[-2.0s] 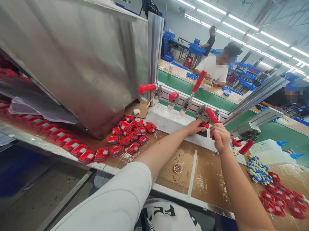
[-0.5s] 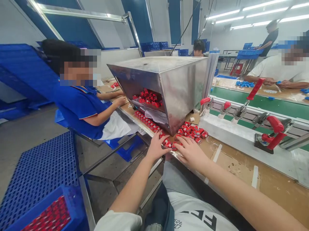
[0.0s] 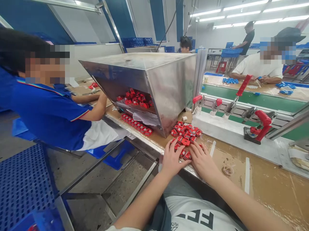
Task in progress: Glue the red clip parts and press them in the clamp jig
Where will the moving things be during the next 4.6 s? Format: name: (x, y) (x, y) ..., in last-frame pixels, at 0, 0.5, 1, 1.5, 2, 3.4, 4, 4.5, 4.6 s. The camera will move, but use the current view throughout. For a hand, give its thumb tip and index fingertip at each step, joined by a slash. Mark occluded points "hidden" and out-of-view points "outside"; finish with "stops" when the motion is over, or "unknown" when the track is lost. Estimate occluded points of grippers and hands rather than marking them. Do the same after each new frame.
bunch of red clip housings: (183, 149) (192, 145) (195, 142) (199, 143) stops
row of red clip housings: (137, 125) (137, 125) (137, 125) (137, 125) (138, 127) (172, 147) (173, 142) stops
left hand: (190, 160)/(184, 146) (191, 155)/(193, 140) (192, 149)/(193, 136) (150, 135)/(148, 135) (128, 118)/(126, 115) (166, 141)/(160, 135) (169, 143)/(160, 134) (168, 146)/(163, 142) (169, 145)/(164, 140)
right hand: (191, 158)/(188, 148) (194, 156)/(194, 145) (198, 150)/(197, 140) (193, 168)/(189, 159) (147, 149)/(141, 143) (186, 161)/(183, 153) (186, 152)/(184, 148) (183, 151)/(182, 147) (182, 152)/(182, 147)

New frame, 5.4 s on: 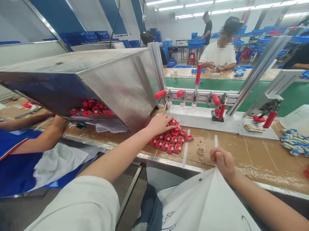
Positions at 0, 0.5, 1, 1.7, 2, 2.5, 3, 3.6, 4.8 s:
red clip housing: (189, 138) (187, 137) (193, 132) (201, 130) (203, 131) stops
thin glue stick: hidden hidden hidden (200, 148) (201, 146) (209, 128) (210, 130) (204, 144) (209, 127)
bunch of red clip housings: (174, 133) (164, 129) (167, 130) stops
left hand: (175, 127)/(171, 120) (187, 140)/(190, 135) (198, 135)/(198, 130) (203, 132)/(203, 126) (204, 134)/(204, 127) stops
right hand: (215, 151)/(207, 156) (219, 155)/(220, 164) (200, 145)/(208, 148) (200, 145)/(204, 149) (201, 145)/(209, 149) (212, 125)/(217, 132) (212, 126)/(218, 133) (204, 140)/(213, 145) (211, 124)/(216, 131)

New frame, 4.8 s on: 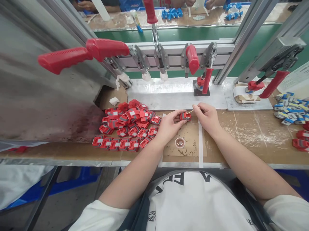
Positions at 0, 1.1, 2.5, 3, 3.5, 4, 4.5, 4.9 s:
red clip housing: (185, 116) (184, 111) (195, 127) (199, 113) (202, 102) (204, 85) (203, 81) (203, 81)
thin glue stick: (190, 112) (181, 141) stops
red toggle clamp lever: (207, 81) (207, 81) (207, 81) (207, 81) (207, 81) (224, 67) (237, 49) (224, 61)
left hand: (187, 121)/(187, 111) (187, 116)/(184, 107) (198, 136)/(196, 120) (201, 120)/(212, 114) (206, 108)/(202, 98) (205, 97)/(205, 88) (206, 85)/(203, 77) (206, 83)/(202, 76)
right hand: (194, 106)/(201, 115) (190, 130)/(198, 134) (207, 132)/(202, 125) (202, 122)/(200, 111) (215, 98)/(207, 103) (248, 62)/(237, 75) (261, 15)/(230, 42) (232, 64)/(224, 74)

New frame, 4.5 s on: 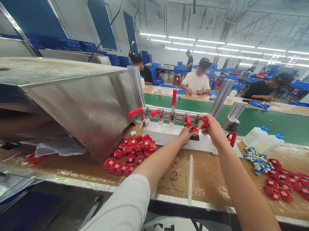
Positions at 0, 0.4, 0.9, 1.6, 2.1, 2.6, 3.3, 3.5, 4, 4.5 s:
red clip housing: hidden hidden hidden hidden (161, 152) (179, 150) (181, 155) stops
thin glue stick: (177, 171) (177, 171) (177, 171) (177, 171) (177, 171) (175, 172) (185, 152) (184, 152) (186, 153) (179, 171)
red toggle clamp lever: (205, 121) (201, 124) (200, 127) (198, 130) stops
left hand: (197, 133)/(195, 128) (197, 132)/(195, 128) (196, 132)/(195, 128) (195, 133)/(195, 129) (159, 159)/(161, 153) (182, 152)/(182, 147) (184, 160)/(182, 152) (184, 160)/(182, 153) (183, 160)/(182, 153) (181, 160)/(183, 153)
right hand: (206, 116)/(201, 119) (202, 126)/(201, 129) (200, 132)/(199, 134) (191, 138)/(192, 140) (181, 157)/(189, 164) (176, 172)/(184, 175) (188, 149)/(194, 155) (187, 149)/(193, 155) (189, 151)/(195, 156) (180, 167)/(189, 171)

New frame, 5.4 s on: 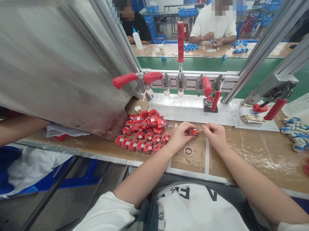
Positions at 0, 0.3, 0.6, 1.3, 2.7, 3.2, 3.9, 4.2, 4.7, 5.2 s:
red clip housing: (193, 132) (193, 131) (194, 132) (193, 132) (193, 131) (192, 129) (191, 121) (198, 125) (222, 145) (235, 155)
thin glue stick: (199, 130) (198, 131) (198, 131) (201, 132) (199, 127) (194, 145) (191, 150) (191, 150) hidden hidden
blue and white clip insert: hidden hidden hidden hidden hidden hidden hidden (290, 125) (282, 142) (248, 149)
left hand: (195, 136)/(197, 130) (195, 137)/(197, 130) (195, 137)/(197, 130) (195, 137)/(197, 130) (198, 136)/(195, 128) (195, 134)/(194, 126) (197, 125)/(190, 115) (203, 130)/(199, 120) (225, 157)/(219, 136) (241, 168)/(230, 142)
right hand: (203, 127)/(211, 135) (202, 127)/(209, 135) (202, 128)/(209, 135) (206, 128)/(214, 135) (204, 124)/(210, 132) (198, 139)/(208, 146) (301, 130)/(297, 133) (280, 130)/(286, 130) (290, 147)/(278, 138) (254, 157)/(246, 142)

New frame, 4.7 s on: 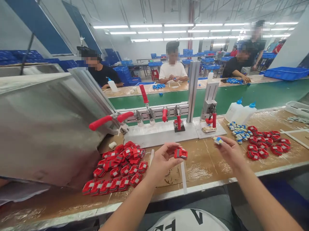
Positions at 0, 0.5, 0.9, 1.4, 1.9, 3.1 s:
red clip housing: (181, 154) (190, 158) (186, 156) (199, 146) (208, 139) (207, 120)
blue and white clip insert: (218, 140) (197, 151) (193, 151) (201, 148) hidden hidden
red toggle clamp lever: (214, 120) (214, 120) (214, 120) (214, 120) (214, 120) (221, 116)
left hand: (183, 161)/(179, 148) (193, 166)/(187, 150) (188, 159)/(188, 152) (198, 155)/(204, 150) (211, 143)/(208, 137) (211, 123)/(207, 119)
right hand: (220, 142)/(217, 138) (200, 155)/(197, 147) (193, 155)/(191, 149) (195, 154)/(193, 147) (217, 136)/(208, 144) (226, 118)/(221, 117)

